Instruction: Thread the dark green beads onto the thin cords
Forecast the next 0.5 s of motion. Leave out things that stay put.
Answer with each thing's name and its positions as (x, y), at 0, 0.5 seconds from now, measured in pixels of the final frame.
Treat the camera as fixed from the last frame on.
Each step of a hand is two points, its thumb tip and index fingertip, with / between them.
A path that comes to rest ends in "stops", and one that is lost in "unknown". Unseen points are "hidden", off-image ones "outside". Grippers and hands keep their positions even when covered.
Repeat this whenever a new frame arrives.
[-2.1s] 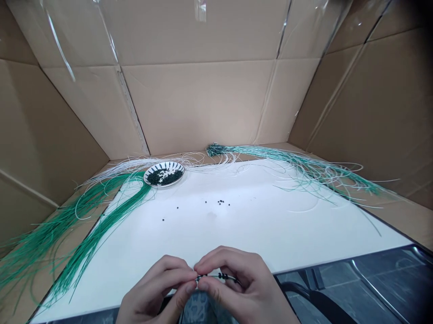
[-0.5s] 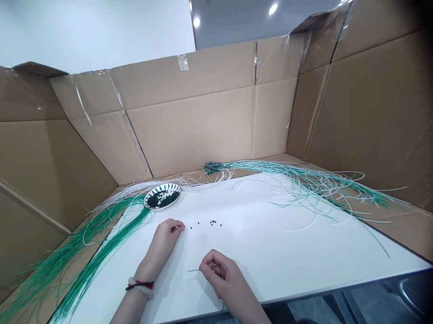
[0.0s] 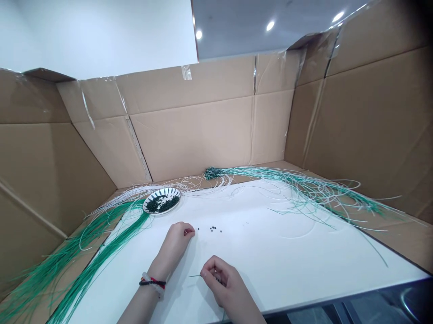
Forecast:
left hand: (198, 230)/(195, 234) (180, 247)/(181, 250)

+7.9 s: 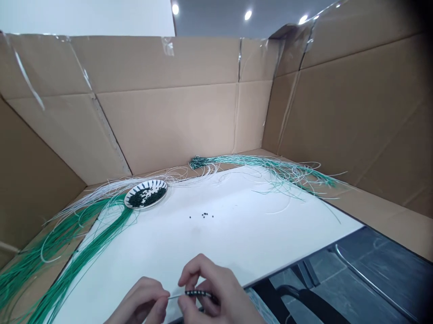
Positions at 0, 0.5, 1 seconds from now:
thin green cord with threaded beads: (196, 293) (218, 254) (242, 251)
right hand: (179, 312)/(181, 296) (230, 230)/(208, 242) (226, 243)/(222, 249)

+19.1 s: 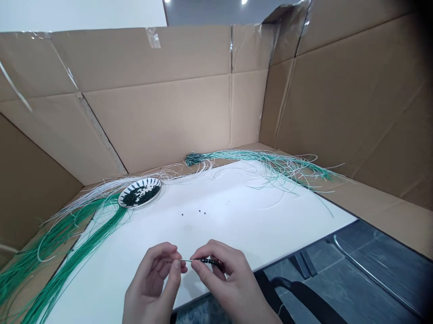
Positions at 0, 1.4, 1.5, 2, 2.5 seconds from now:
thin green cord with threaded beads: (209, 261) (239, 234) stops
right hand: (190, 260)/(189, 266) (228, 226)/(230, 237) (228, 226)/(230, 237) stops

